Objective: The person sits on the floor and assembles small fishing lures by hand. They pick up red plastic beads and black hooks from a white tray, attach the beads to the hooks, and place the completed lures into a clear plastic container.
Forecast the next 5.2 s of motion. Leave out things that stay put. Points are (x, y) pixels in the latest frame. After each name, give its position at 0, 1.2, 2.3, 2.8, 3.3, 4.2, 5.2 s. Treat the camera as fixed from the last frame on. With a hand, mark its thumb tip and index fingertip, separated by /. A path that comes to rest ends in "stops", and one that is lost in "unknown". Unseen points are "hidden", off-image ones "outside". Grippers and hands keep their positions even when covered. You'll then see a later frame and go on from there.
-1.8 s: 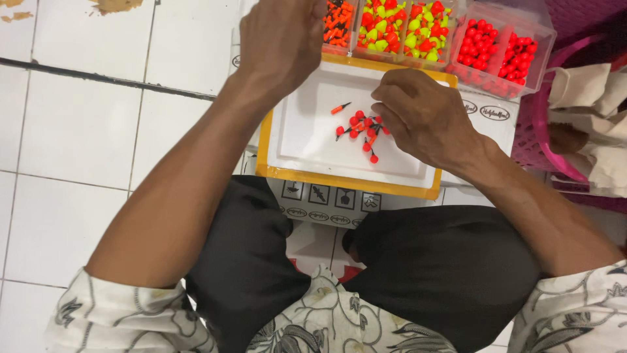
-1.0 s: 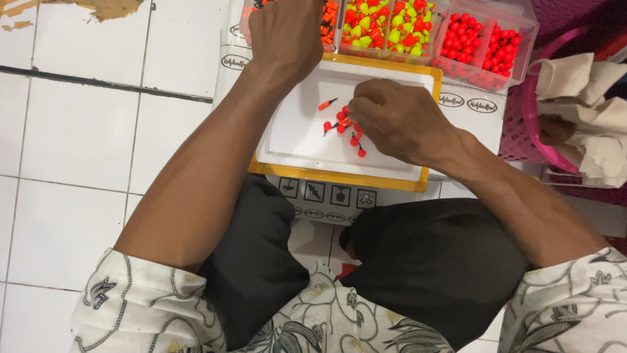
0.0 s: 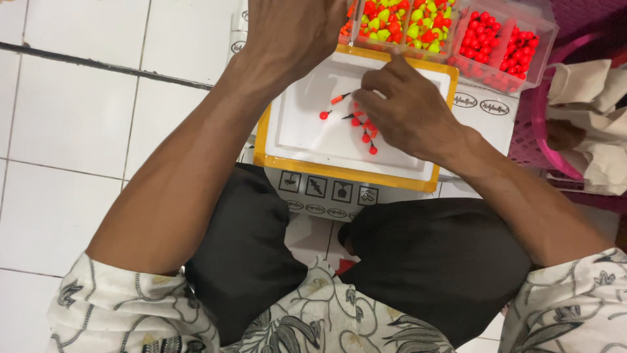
orange lure piece with black stem: hidden (355, 109) (355, 109) (355, 109) (355, 109) (366, 72) hidden
left hand: outside/(317, 11) (347, 68)/(357, 78) (301, 13)/outside (293, 6)/(308, 6) unknown
right hand: (369, 94)/(360, 97) (383, 70)/(376, 79) (409, 60)/(408, 74) (425, 60)/(422, 75) (391, 121)/(396, 114) (382, 76)/(380, 80) outside/(378, 4)

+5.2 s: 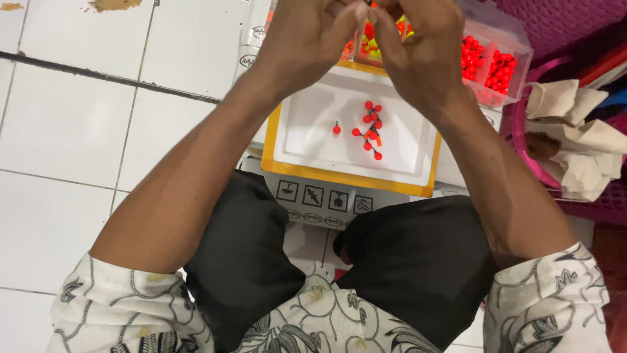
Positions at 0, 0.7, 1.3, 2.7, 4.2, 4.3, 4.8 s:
orange lure piece with black stem: hidden hidden hidden (379, 129) (354, 101) (346, 102) (337, 107)
left hand: (353, 9)/(333, 26) (294, 64)/(302, 72) (303, 63)/(322, 60) (319, 116)/(315, 119) (334, 93)/(333, 97) (321, 94)/(326, 98) (323, 104)/(326, 102)
right hand: (379, 11)/(388, 27) (351, 40)/(358, 46) (352, 38)/(363, 53) (393, 126)/(406, 137) (380, 101)/(378, 100) (387, 109)/(378, 105) (390, 105)/(388, 99)

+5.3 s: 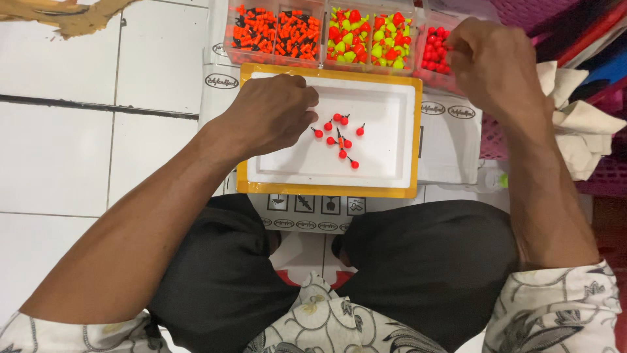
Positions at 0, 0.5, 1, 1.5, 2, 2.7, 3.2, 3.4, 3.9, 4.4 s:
red bead with black stem: (360, 131) (360, 131) (360, 131) (354, 132) (344, 113) hidden hidden hidden hidden hidden
left hand: (311, 112)/(295, 115) (311, 110)/(292, 114) (314, 122)/(310, 119) (312, 118)/(313, 118) (329, 120)/(329, 119) (316, 126)/(309, 131) (318, 110)/(305, 119) (312, 112)/(302, 117) (312, 130)/(305, 127) (312, 131)/(313, 125)
right hand: (465, 51)/(452, 49) (452, 49)/(454, 45) (427, 66)/(419, 72) (355, 135)/(370, 132) (354, 118)/(349, 113) (464, 39)/(453, 30) (466, 38)/(461, 34) (463, 38)/(461, 39) (366, 123)/(356, 115) (349, 125)/(346, 121)

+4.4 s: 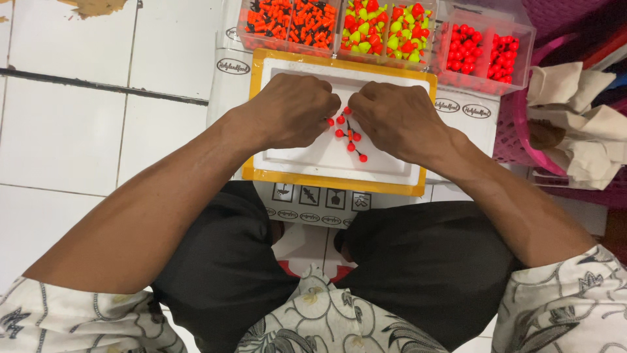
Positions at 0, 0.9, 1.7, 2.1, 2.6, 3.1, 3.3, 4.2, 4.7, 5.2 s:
red bead with black stem: (347, 110) (347, 110) (347, 110) (347, 110) (347, 110) (350, 97) hidden hidden hidden (358, 109)
left hand: (323, 121)/(324, 115) (346, 90)/(338, 102) (336, 107)/(342, 101) (327, 106)/(329, 103) (325, 107)/(322, 106) (336, 120)/(334, 121) (330, 116)/(326, 114) (328, 111)/(322, 111) (338, 112)/(338, 107) (349, 102)/(344, 106)
right hand: (361, 117)/(359, 113) (361, 94)/(368, 95) (488, 41)/(485, 44) (481, 38)/(491, 43) (488, 36)/(487, 33) (430, 60)/(412, 66) (370, 103)/(364, 99) (384, 117)/(388, 123) (376, 117)/(387, 116) (361, 111)/(366, 106)

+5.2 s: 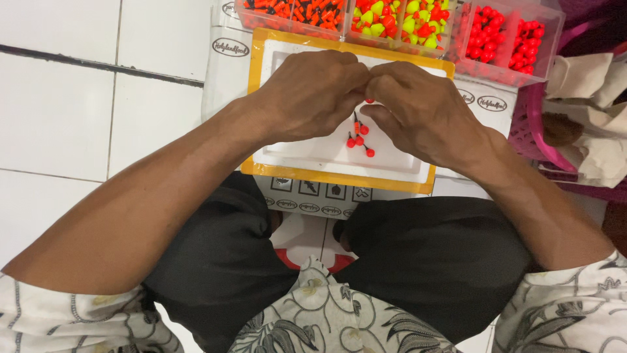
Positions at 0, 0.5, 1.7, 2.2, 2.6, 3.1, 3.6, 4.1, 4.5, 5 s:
red bead with black stem: (351, 109) (351, 109) (351, 109) (351, 109) (327, 95) (371, 93) (381, 116) hidden hidden hidden
left hand: (358, 91)/(352, 96) (342, 88)/(343, 76) (323, 82)/(320, 74) (319, 87)/(320, 88) (316, 88)/(328, 88) (361, 93)/(353, 94) (366, 114)/(370, 119) (360, 96)/(349, 106) stops
right hand: (371, 102)/(378, 97) (552, 3)/(551, 4) (537, 28)/(530, 27) (541, 16)/(535, 26) (400, 168)/(419, 163) (404, 114)/(403, 104) (387, 117)/(381, 109) (554, 36)/(549, 34) (540, 44)/(541, 44) (530, 47)/(530, 60)

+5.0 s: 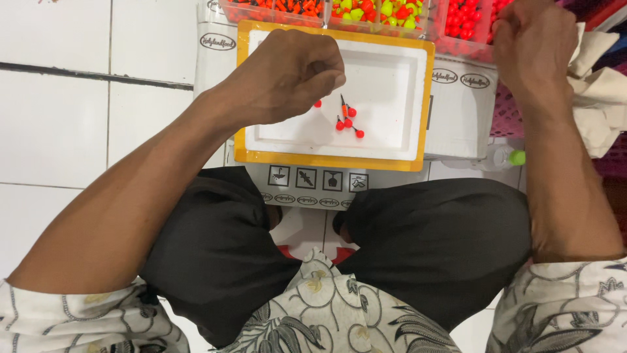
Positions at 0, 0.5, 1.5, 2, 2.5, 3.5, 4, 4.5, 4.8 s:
red bead with black stem: (352, 112) (352, 112) (352, 112) (352, 112) (345, 115) (352, 93) hidden hidden hidden
left hand: (337, 77)/(329, 89) (334, 79)/(325, 89) (327, 86)/(315, 94) (331, 89)/(319, 97) (332, 90)/(321, 98) (338, 88)/(333, 96) (330, 84)/(326, 96) (325, 76)/(312, 91) (321, 75)/(307, 91)
right hand: (504, 28)/(505, 41) (506, 24)/(514, 43) (383, 120)/(384, 112) (375, 129)/(375, 132) (359, 116)/(368, 116) (363, 92)/(353, 88) (405, 56)/(394, 52) (511, 33)/(505, 29) (510, 36)/(502, 36)

